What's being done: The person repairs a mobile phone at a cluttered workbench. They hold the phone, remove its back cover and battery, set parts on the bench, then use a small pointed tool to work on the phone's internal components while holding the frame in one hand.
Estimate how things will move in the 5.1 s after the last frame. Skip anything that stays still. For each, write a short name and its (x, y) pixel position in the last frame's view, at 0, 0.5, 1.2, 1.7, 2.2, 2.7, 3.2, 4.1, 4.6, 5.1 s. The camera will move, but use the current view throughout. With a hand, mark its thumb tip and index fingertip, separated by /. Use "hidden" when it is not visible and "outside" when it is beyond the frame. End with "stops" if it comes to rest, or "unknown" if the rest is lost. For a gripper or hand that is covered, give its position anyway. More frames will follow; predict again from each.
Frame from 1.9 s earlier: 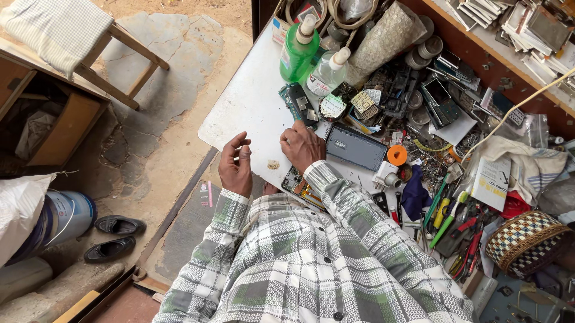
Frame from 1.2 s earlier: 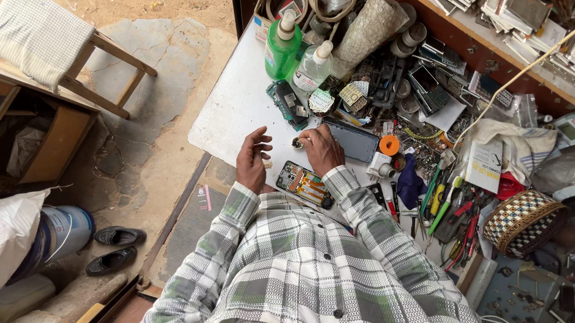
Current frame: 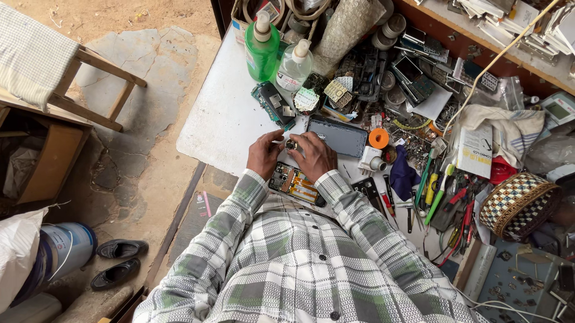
black phone frame: (367, 193) (367, 193) (367, 193) (367, 193) (367, 193) (367, 193) (367, 193) (367, 193) (367, 193) (376, 204)
left hand: (285, 141)/(286, 123) (289, 143)/(288, 122) (283, 137)/(280, 124) (288, 164)/(288, 153) (314, 181)/(314, 164) (335, 186)/(342, 183) (334, 179)/(341, 181) (292, 161)/(285, 153) (321, 172)/(324, 161) (329, 191)/(350, 174)
right hand: (283, 147)/(286, 127) (283, 147)/(286, 109) (310, 143)/(319, 126) (343, 171)/(347, 173) (347, 169)/(351, 171) (352, 192)/(343, 192) (350, 190)/(341, 191) (388, 202)/(385, 195) (401, 223)/(404, 215) (367, 234)/(372, 231)

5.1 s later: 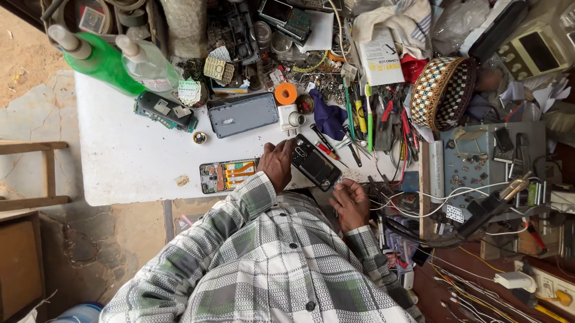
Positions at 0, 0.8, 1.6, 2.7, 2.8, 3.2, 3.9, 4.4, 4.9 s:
black phone frame: (314, 162) (316, 153) (239, 141) (187, 187) (185, 189) (186, 191) (201, 178) (203, 171) (183, 172)
left hand: (281, 164)/(293, 138) (286, 155)/(288, 138) (258, 138)/(241, 105) (265, 160)/(259, 115) (265, 161)/(263, 118) (271, 165)/(271, 119) (279, 164)/(272, 118) (282, 167)/(274, 118) (285, 167)/(255, 109)
right hand: (338, 185)/(342, 180) (348, 184)/(352, 177) (338, 152)/(353, 137) (296, 133)/(292, 127) (295, 133)/(291, 127) (299, 132)/(294, 126) (301, 134)/(295, 128) (293, 140)/(289, 133) (292, 137)/(290, 127)

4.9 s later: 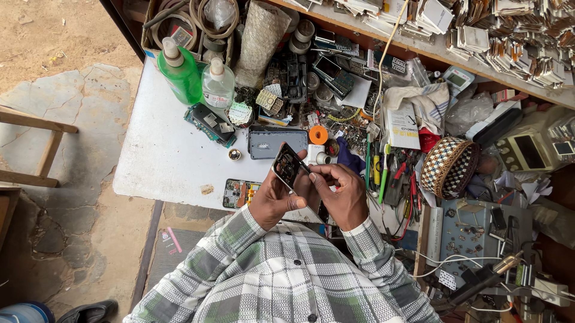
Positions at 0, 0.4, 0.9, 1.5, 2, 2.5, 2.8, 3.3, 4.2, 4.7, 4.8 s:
black phone frame: (299, 180) (296, 181) (300, 186) (290, 189) (295, 191) (303, 194) stops
metal tweezers: hidden hidden hidden (366, 196) (363, 189) (362, 173) (347, 170) (344, 170) stops
left hand: (304, 201)/(286, 145) (302, 197)/(285, 147) (303, 198)/(281, 148) (285, 202)/(274, 153) (284, 203)/(276, 150) (293, 205)/(286, 152) (299, 207)/(296, 157) (300, 205)/(287, 153) stops
right hand: (313, 176)/(313, 167) (313, 176)/(316, 169) (336, 165)/(333, 160) (364, 208)/(369, 200) (364, 195)/(367, 186) (362, 177)/(363, 172) (330, 175)/(341, 165) (326, 177)/(335, 165) (326, 178)/(335, 167) stops

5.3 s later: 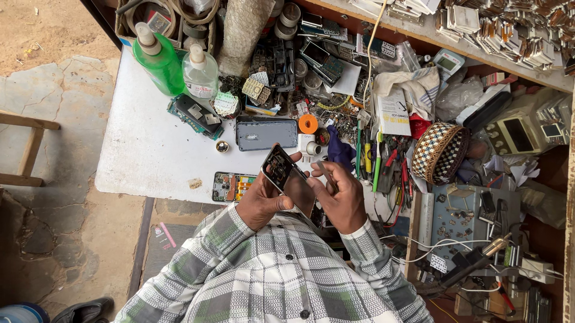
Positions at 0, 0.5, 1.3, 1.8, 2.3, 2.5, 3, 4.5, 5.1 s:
black phone frame: (292, 183) (291, 182) (282, 184) (280, 184) (279, 184) (278, 184) stops
metal tweezers: (327, 176) (315, 188) (327, 183) (322, 184) (317, 189) (317, 189) (317, 189) (328, 176) (334, 172)
left hand: (290, 204)/(285, 148) (293, 197)/(293, 154) (286, 178)/(280, 142) (285, 179)/(277, 140) (284, 179)/(275, 139) (284, 179)/(274, 139) (285, 178)/(273, 138) (283, 174)/(269, 137) (283, 175)/(264, 138)
right hand: (313, 183)/(318, 167) (309, 182)/(317, 157) (304, 187)/(303, 182) (303, 188)/(302, 182) (302, 187)/(302, 180) (302, 187)/(300, 180) (303, 188)/(301, 179) (310, 191)/(304, 175) (310, 184)/(314, 171)

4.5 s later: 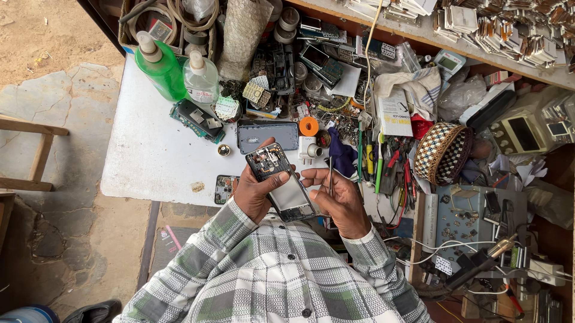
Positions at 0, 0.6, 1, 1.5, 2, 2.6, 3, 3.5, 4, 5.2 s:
metal tweezers: (331, 178) (336, 174) (330, 171) (323, 168) (309, 177) (306, 175) (306, 177) (307, 177) (309, 184) (351, 167)
left hand: (286, 177)/(272, 140) (286, 177)/(267, 141) (282, 174)/(224, 132) (292, 182)/(294, 171) (293, 187)/(293, 178) (289, 186)/(288, 180) (290, 187)/(287, 180) (290, 187)/(288, 181) (292, 190)/(289, 185) (289, 181)/(289, 177)
right hand: (313, 193)/(307, 177) (313, 186)/(317, 173) (320, 182)/(317, 172) (306, 182)/(317, 162) (304, 186)/(313, 168) (302, 188)/(309, 166) (300, 188)/(309, 166) (297, 188)/(306, 166) (299, 190)/(307, 165) (329, 171)/(338, 160)

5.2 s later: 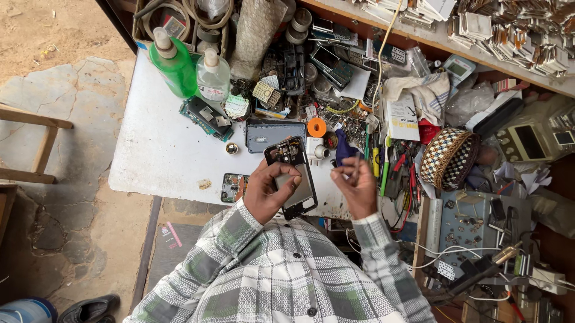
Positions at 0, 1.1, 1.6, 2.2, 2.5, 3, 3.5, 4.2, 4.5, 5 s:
metal tweezers: (356, 169) (353, 162) (340, 160) (341, 165) (349, 165) (359, 170) (353, 168) (347, 170) stops
left hand: (295, 181)/(295, 176) (303, 185)/(303, 176) (302, 185)/(303, 177) (301, 183)/(303, 179) (294, 173)/(302, 160) (296, 181)/(282, 138) (293, 196)/(307, 158) (290, 196)/(299, 152) stops
right hand: (334, 172)/(343, 161) (348, 167)/(341, 160) (327, 167)/(330, 156) (324, 173)/(330, 164) (332, 170)/(337, 162) (343, 170)/(348, 165) (335, 169)/(344, 163) (327, 170)/(334, 165) stops

